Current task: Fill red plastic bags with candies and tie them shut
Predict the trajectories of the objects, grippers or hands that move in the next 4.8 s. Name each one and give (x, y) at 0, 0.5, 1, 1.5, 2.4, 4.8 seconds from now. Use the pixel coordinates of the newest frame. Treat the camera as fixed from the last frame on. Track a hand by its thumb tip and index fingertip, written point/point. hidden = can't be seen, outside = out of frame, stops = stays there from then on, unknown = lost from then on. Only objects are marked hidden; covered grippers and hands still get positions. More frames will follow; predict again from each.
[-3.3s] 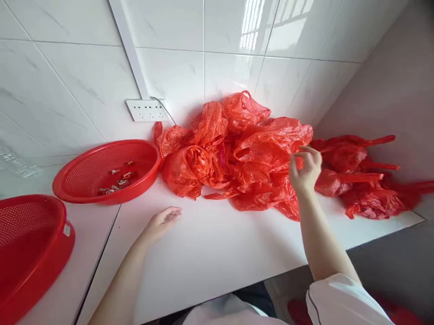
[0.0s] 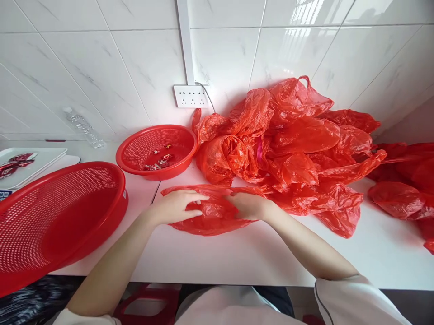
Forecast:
red plastic colander basket: (157, 152) (156, 151) (171, 120) (214, 125) (225, 146) (163, 142)
red plastic colander basket: (58, 222) (58, 222) (58, 222) (58, 222) (58, 222) (54, 204)
bunch of wrapped candies: (160, 160) (160, 160) (166, 144) (214, 170) (216, 204) (216, 204)
left hand: (200, 211)/(209, 199) (175, 169)/(169, 172) (186, 180)/(196, 171) (192, 204)/(174, 192) (183, 203)/(175, 188) (148, 186)/(142, 181)
right hand: (234, 214)/(225, 203) (222, 231)/(210, 224) (215, 178)/(214, 166) (254, 176)/(252, 173) (276, 191)/(280, 189) (196, 155)/(195, 154)

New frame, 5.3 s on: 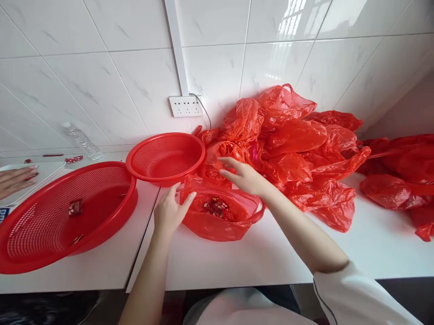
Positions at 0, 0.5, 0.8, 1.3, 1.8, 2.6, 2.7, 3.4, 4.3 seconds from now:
red plastic bag: (218, 212) (222, 203) (227, 190) (233, 202) (223, 194) (231, 199) (231, 201) (227, 199) (229, 213)
bunch of wrapped candies: (218, 209) (223, 201) hidden hidden hidden hidden hidden hidden hidden
left hand: (189, 193)/(181, 185) (178, 175)/(180, 178) (175, 158)/(179, 141) (233, 169)/(236, 182) (221, 159)/(228, 168) (223, 171)/(233, 172) (226, 176)/(236, 167) (223, 181)/(229, 176) (199, 194)/(195, 201)
right hand: (219, 173)/(218, 160) (269, 179)/(266, 171) (276, 141)/(284, 130) (239, 174)/(228, 164) (241, 180)/(243, 176) (232, 177)/(221, 171) (233, 176)/(223, 171) (231, 170)/(226, 169) (258, 182)/(252, 183)

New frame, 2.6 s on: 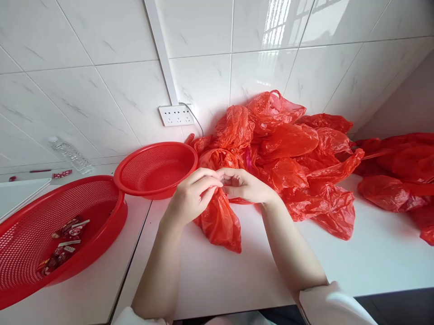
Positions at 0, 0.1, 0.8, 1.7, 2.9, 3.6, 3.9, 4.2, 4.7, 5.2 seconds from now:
red plastic bag: (220, 218) (221, 221) (218, 218) (219, 234) (252, 243) (347, 144) (344, 134) stops
red plastic colander basket: (156, 170) (156, 170) (156, 170) (156, 170) (156, 170) (156, 170) (156, 170) (153, 175) (117, 187) (29, 241)
red plastic colander basket: (58, 237) (58, 237) (58, 237) (58, 237) (58, 237) (42, 245) (36, 273) (48, 314) (101, 303) (150, 293)
bunch of wrapped candies: (64, 245) (64, 245) (64, 245) (64, 245) (64, 245) (54, 254) (56, 270) (66, 299) (107, 287) (142, 277)
left hand: (213, 186)/(223, 186) (217, 190)/(227, 181) (215, 195)/(220, 189) (187, 212)/(184, 219) (211, 238)/(214, 220) (110, 238)/(95, 242) (114, 260)/(106, 269) outside/(123, 322) unknown
right hand: (223, 191)/(211, 185) (224, 190)/(214, 185) (222, 183)/(217, 182) (251, 195)/(246, 196) (251, 219)/(244, 220) (334, 139)/(340, 131) (204, 186)/(196, 176) (176, 190)/(173, 184) (152, 184)/(155, 186) (107, 238)/(102, 235)

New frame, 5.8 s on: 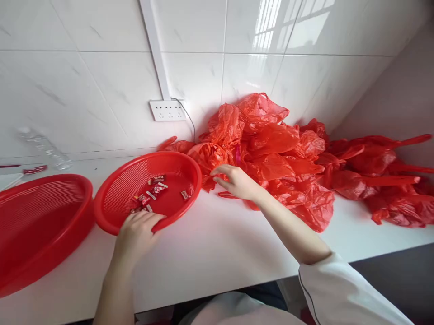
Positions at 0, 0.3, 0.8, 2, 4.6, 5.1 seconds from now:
red plastic bag: (268, 188) (268, 188) (256, 222) (209, 216) (211, 224) (208, 229)
red plastic colander basket: (148, 192) (155, 181) (156, 183) stops
bunch of wrapped candies: (149, 194) (159, 183) (154, 191) stops
left hand: (160, 225)/(165, 219) (174, 207)/(174, 194) (228, 224)/(217, 187) (184, 215)/(190, 208) (190, 223)/(189, 209) (165, 222)/(160, 231)
right hand: (217, 178)/(211, 177) (271, 202)/(269, 189) (283, 207)/(273, 205) (210, 189)/(201, 158) (219, 225)/(211, 210) (192, 178)/(195, 183)

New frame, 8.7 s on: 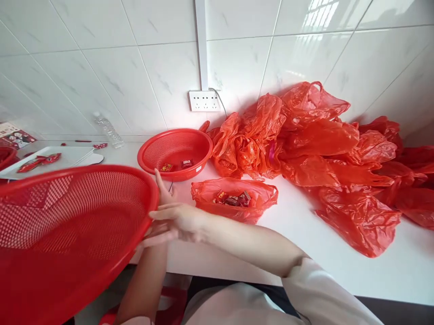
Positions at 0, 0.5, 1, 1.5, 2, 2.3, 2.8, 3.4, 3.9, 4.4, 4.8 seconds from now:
red plastic bag: (234, 200) (234, 200) (234, 200) (240, 189) (247, 186) (246, 194) (238, 186) (239, 191) (245, 198) (241, 199) (348, 190)
red plastic colander basket: (64, 242) (63, 221) (109, 200) stops
right hand: (144, 215)/(139, 217) (108, 222)/(112, 214) (224, 219)/(218, 218) (296, 158)/(293, 156) (257, 152)/(246, 147) (253, 162)/(252, 158) (255, 156)/(247, 153) (268, 162)/(265, 161) (256, 190)/(253, 178) (238, 201)/(236, 199) (355, 171)/(349, 166)

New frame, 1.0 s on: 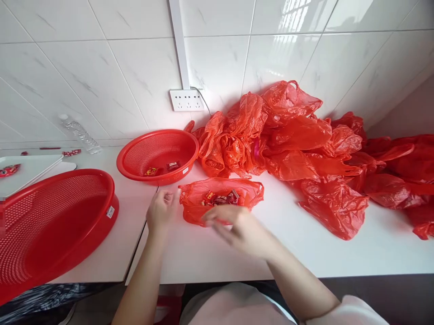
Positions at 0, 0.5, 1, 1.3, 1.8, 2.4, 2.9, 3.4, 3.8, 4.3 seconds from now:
red plastic bag: (220, 200) (225, 192) (230, 190) (231, 197) (223, 189) (226, 193) (233, 199) (229, 201) (326, 184) (390, 135)
left hand: (175, 192)/(172, 196) (174, 163)/(178, 159) (241, 158)/(239, 164) (229, 154)/(230, 165) (215, 169)/(228, 172) (209, 183)/(207, 185) (213, 217)/(212, 185) (223, 197)/(220, 204) (216, 201)/(217, 200) (217, 205)/(219, 206)
right hand: (211, 224)/(206, 224) (278, 157)/(275, 155) (239, 154)/(228, 149) (237, 163)/(236, 160) (238, 157)/(231, 154) (252, 162)/(250, 161) (243, 190)/(240, 178) (227, 203)/(224, 200) (330, 166)/(325, 161) unknown

